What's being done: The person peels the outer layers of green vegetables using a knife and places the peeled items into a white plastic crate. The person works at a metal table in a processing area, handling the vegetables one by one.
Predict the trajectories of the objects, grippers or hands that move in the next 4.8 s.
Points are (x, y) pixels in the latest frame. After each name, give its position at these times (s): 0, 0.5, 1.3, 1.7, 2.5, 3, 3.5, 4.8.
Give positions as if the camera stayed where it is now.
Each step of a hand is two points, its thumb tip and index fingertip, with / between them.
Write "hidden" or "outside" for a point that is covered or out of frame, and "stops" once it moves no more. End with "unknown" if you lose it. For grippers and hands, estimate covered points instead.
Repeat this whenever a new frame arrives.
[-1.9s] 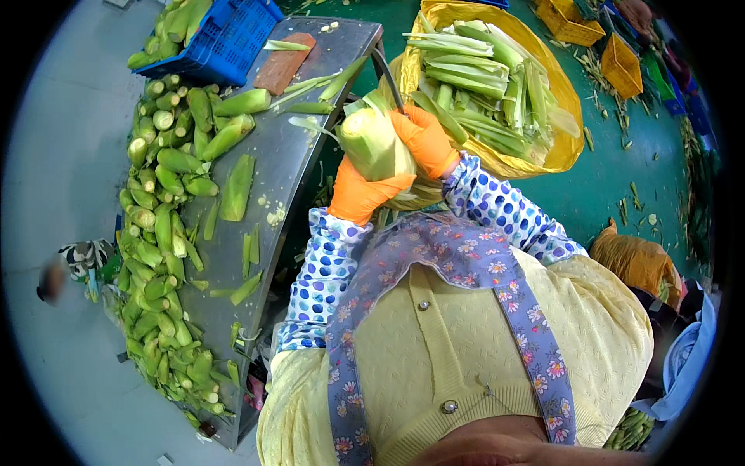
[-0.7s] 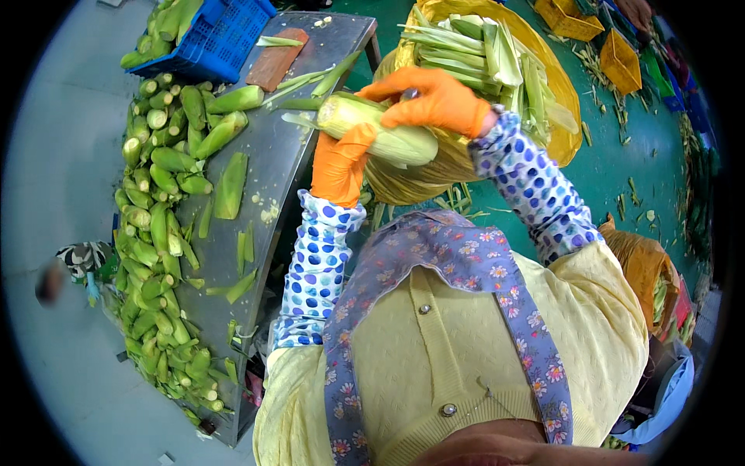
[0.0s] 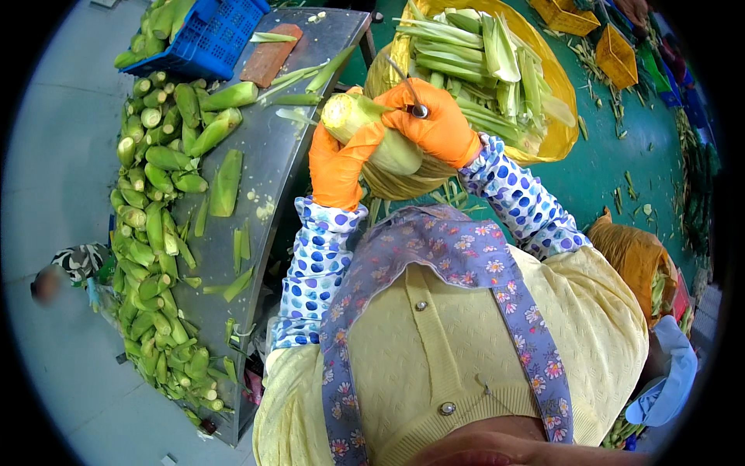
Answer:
curved knife: (407, 86) (519, 29) (390, 79) (347, 159) (328, 152) (296, 254) (300, 256) (298, 261)
ear of corn: (370, 133) (305, 115) (356, 143) (356, 167) (312, 302) (327, 396) (351, 401) hidden
pale corn husk: (377, 107) (449, 75) (506, 43) (506, 43) hidden hidden hidden hidden
left hand: (380, 128)/(352, 92) (245, 137)/(266, 114) (350, 164)/(302, 123) (386, 183)/(358, 157) (304, 292)/(299, 288) (337, 389)/(326, 407) (352, 396)/(345, 410) (353, 400)/(352, 406)
right hand: (385, 120)/(382, 105) (503, 27)/(488, 24) (379, 145)/(368, 113) (388, 153)/(375, 141) (356, 158)/(333, 145) (311, 240)/(293, 241) (310, 245)/(298, 244) (311, 247)/(302, 245)

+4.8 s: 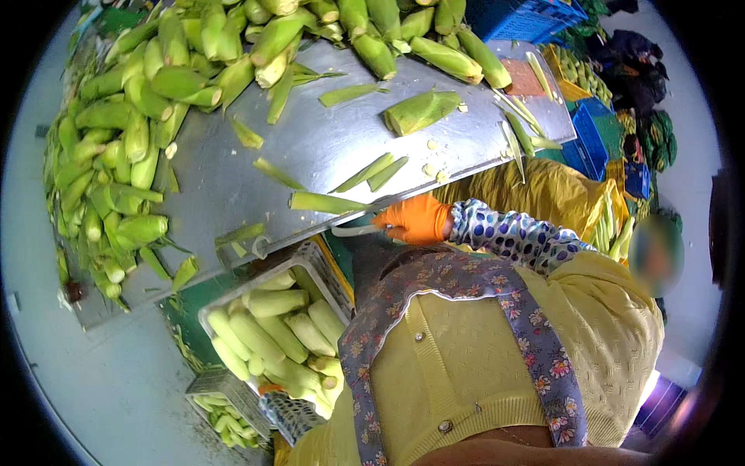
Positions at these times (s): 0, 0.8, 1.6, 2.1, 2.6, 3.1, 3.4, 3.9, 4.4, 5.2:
curved knife: (361, 230) (483, 170) (539, 202) (618, 227) (591, 236) (591, 229) (591, 233) (591, 240) (590, 247) (594, 240)
ear of corn: (420, 112) (444, 104) (533, 193) (577, 211) (591, 234) (589, 234) (593, 253) (586, 228) (596, 234) (576, 247)
left hand: (239, 371)/(232, 375) (446, 134)/(442, 93) (529, 161)/(538, 175) (582, 184)/(582, 199) (594, 211)/(595, 220) (597, 213)/(595, 217) (594, 223)/(595, 246) (593, 213)/(585, 215) (599, 241)/(594, 214) (575, 250)/(576, 215)
right hand: (391, 233)/(378, 220) (483, 197)/(485, 184) (537, 228)/(551, 203) (610, 244)/(618, 234) (580, 257)/(601, 243) (583, 250)/(605, 237) (623, 237)/(624, 229) (592, 267)/(594, 239) (589, 265)/(585, 242) (620, 251)/(618, 244)

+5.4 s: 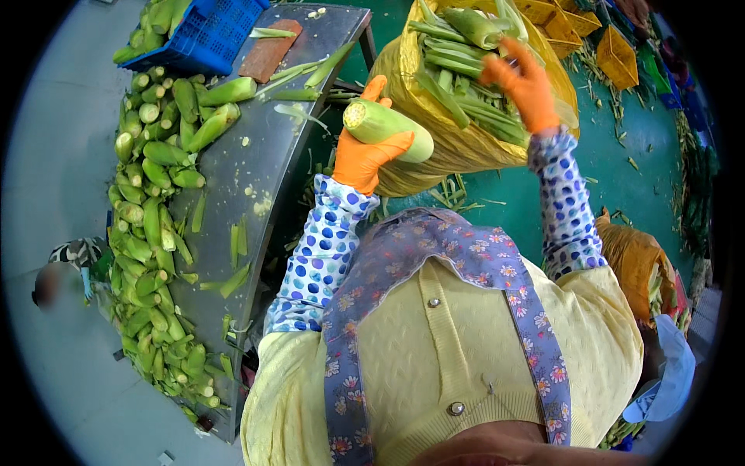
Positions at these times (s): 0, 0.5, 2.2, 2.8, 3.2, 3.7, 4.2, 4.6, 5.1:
curved knife: (395, 98) (394, 90) (530, 46) (338, 80) (349, 87) (336, 89) (325, 90) (334, 87) (320, 111)
ear of corn: (388, 130) (393, 157) (271, 133) (339, 150) (334, 170) (296, 173) (324, 175) (314, 176) (264, 160)
left hand: (414, 144)/(383, 85) (413, 180)/(401, 98) (224, 138)/(258, 116) (311, 134)/(315, 106) (330, 155)/(327, 130) (251, 148)/(277, 141) (313, 168)/(305, 133) (269, 160)/(295, 133) (211, 167)/(235, 153)
right hand: (487, 64)/(489, 44) (413, 153)/(408, 137) (502, 67)/(493, 76) (339, 127)/(342, 116) (356, 149)/(347, 137) (371, 116)/(362, 104) (326, 143)/(329, 139) (318, 140)/(318, 136) outside

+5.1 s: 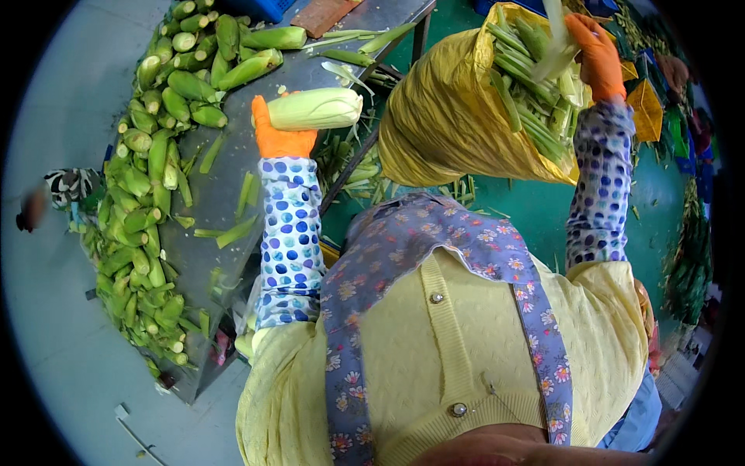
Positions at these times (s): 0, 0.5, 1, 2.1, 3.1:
curved knife: (404, 73) (382, 89) (291, 211) (285, 366) hidden
ear of corn: (312, 110) (316, 155) (284, 264) (323, 385) hidden
left hand: (254, 102)/(282, 96) (264, 172)/(276, 158) (278, 268)/(262, 281) (307, 409)/(306, 397) (320, 311)/(301, 324)
right hand: (561, 20)/(558, 13) (370, 123)/(363, 118) (316, 228)/(319, 233) (306, 370)/(305, 366) (335, 174)/(328, 171)

